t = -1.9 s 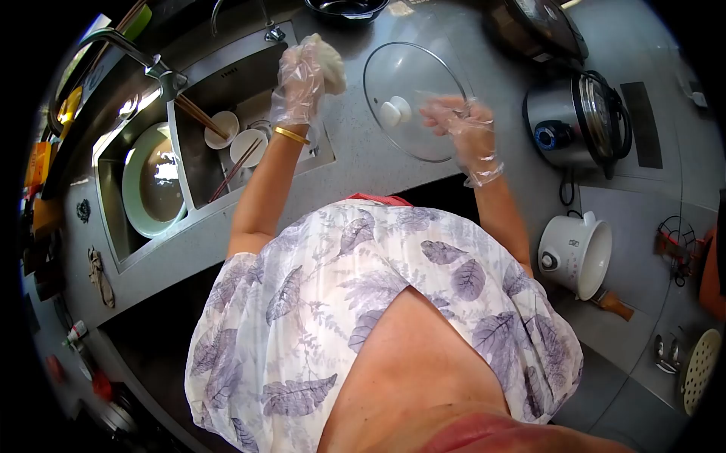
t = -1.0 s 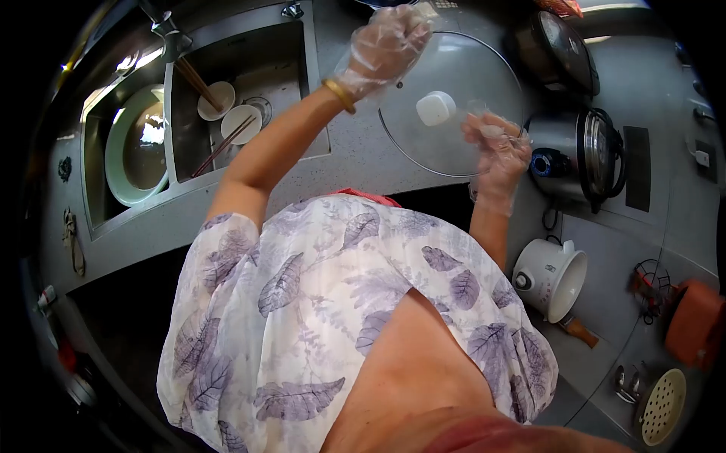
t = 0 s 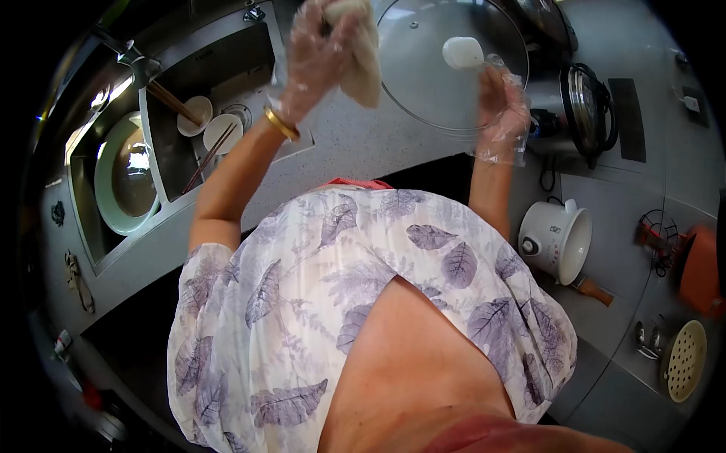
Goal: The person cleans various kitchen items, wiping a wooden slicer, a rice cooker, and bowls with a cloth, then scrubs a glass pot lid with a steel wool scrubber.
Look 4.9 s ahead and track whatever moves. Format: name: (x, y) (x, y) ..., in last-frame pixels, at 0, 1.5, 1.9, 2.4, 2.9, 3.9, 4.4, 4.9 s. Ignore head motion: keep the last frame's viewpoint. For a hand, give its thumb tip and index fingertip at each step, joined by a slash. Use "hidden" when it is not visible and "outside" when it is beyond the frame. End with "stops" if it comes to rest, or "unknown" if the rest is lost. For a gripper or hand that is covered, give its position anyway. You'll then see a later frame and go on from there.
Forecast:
glass pot lid with white knob: (450, 61) (425, 65) (418, 73) (409, 77) (333, 93) (372, 105) (372, 111) (374, 115)
off-white wiping cloth: (358, 48) (421, 55) (384, 87) (326, 99) (210, 214) (75, 256) stops
steel wool scrubber: (58, 212) (58, 212) (58, 212) (58, 212) (58, 212) (58, 212) (111, 73) (162, 89)
left hand: (368, 24)/(350, 10) (428, 59)/(425, 40) (383, 33)/(380, 45) (279, 59)/(271, 59) (168, 216)/(181, 203) (108, 99)/(83, 93) (118, 78)/(116, 68) (208, 125)/(214, 120)
right hand: (510, 83)/(501, 72) (473, 74)/(454, 64) (451, 88)/(438, 74) (476, 83)/(459, 76) (392, 69)/(372, 70) (428, 94)/(411, 92) (431, 102)/(412, 100) (432, 106)/(412, 105)

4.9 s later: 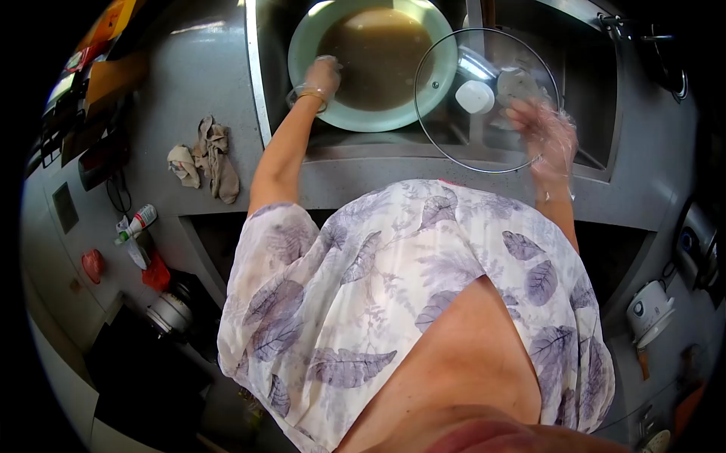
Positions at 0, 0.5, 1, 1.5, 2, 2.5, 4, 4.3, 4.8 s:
glass pot lid with white knob: (488, 100) (468, 95) (469, 90) (455, 48) (448, 65) (455, 71) (481, 80) (492, 63) (459, 63)
steel wool scrubber: (284, 44) (341, 65) (430, 82) (388, 69) (382, 53) (336, 62) (368, 57) (378, 63) (341, 49)
left hand: (332, 72)/(339, 68) (336, 69)/(336, 60) (442, 74)/(436, 64) (414, 45)/(407, 44) (421, 33)/(412, 39) (362, 42)/(359, 43) (397, 15)/(405, 34) (395, 23)/(407, 43) (385, 1)/(386, 10)
right hand: (545, 105)/(527, 98) (518, 86)/(505, 83) (502, 84)/(496, 79) (493, 74)/(482, 69) (483, 82)/(480, 75) (514, 70)/(504, 66) (540, 73)/(533, 69) (561, 67)/(554, 59) (497, 64)/(484, 35)

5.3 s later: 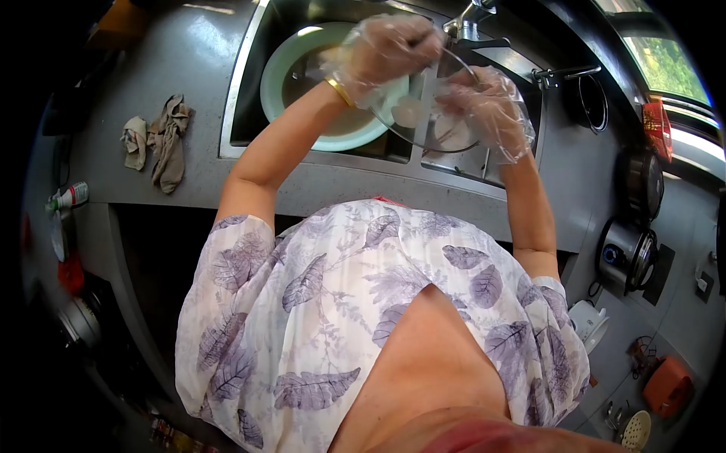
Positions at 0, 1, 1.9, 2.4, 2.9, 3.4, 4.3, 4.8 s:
glass pot lid with white knob: (427, 99) (465, 65) (443, 72) (423, 90) (417, 96) (395, 89) (424, 55) (443, 60)
steel wool scrubber: (417, 40) (404, 78) (374, 68) (393, 45) (413, 48) (328, 79) outside (441, 45)
left hand: (442, 46)/(428, 43) (384, 56)/(401, 70) (377, 45)/(382, 61) (410, 37)/(397, 23) (423, 54)/(418, 39) (338, 44)/(338, 47) outside (446, 24)/(440, 19)
right hand: (446, 89)/(448, 86) (521, 90)/(516, 82) (498, 82)/(486, 79) (477, 90)/(464, 91) (472, 92)/(456, 93) (461, 73)/(442, 76) (504, 51)/(475, 45) (483, 56)/(465, 53)

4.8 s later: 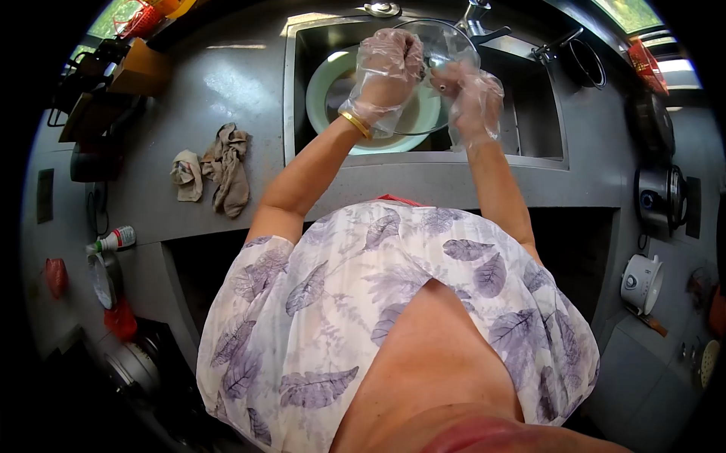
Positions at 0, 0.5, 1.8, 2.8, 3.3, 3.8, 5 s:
glass pot lid with white knob: (427, 77) (421, 80) (419, 60) (413, 70) (392, 88) (409, 96) (395, 96)
steel wool scrubber: (417, 63) (399, 64) hidden (335, 63) (329, 92) (378, 70) hidden
left hand: (415, 43)/(411, 41) (389, 48)/(389, 53) (440, 91)/(432, 84) (341, 40)/(351, 52) (336, 75)/(339, 75) (381, 55)/(363, 44) (439, 56)/(448, 46)
right hand: (458, 64)/(445, 67) (453, 78)/(442, 79) (476, 63)/(460, 63) (457, 83)/(459, 73) (470, 105)/(481, 70) (431, 127)/(433, 104) (422, 127)/(422, 105)

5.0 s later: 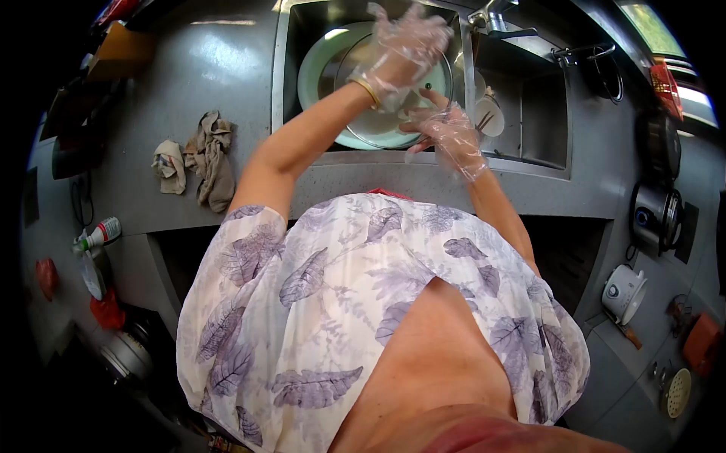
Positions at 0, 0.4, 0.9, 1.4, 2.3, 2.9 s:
glass pot lid with white knob: (392, 88) (419, 69) (416, 68) (427, 49) (402, 93) (406, 108)
steel wool scrubber: hidden hidden hidden (362, 71) (353, 52) hidden
left hand: (443, 51)/(452, 41) (380, 49)/(371, 23) (381, 62)/(372, 30) (370, 63)/(367, 62) (370, 49)/(362, 49) (449, 70)/(432, 59)
right hand: (420, 123)/(419, 98) (442, 106)/(443, 79) (446, 103)/(449, 77) (453, 91)/(464, 64) (444, 80)/(438, 73) (433, 91)/(432, 85)

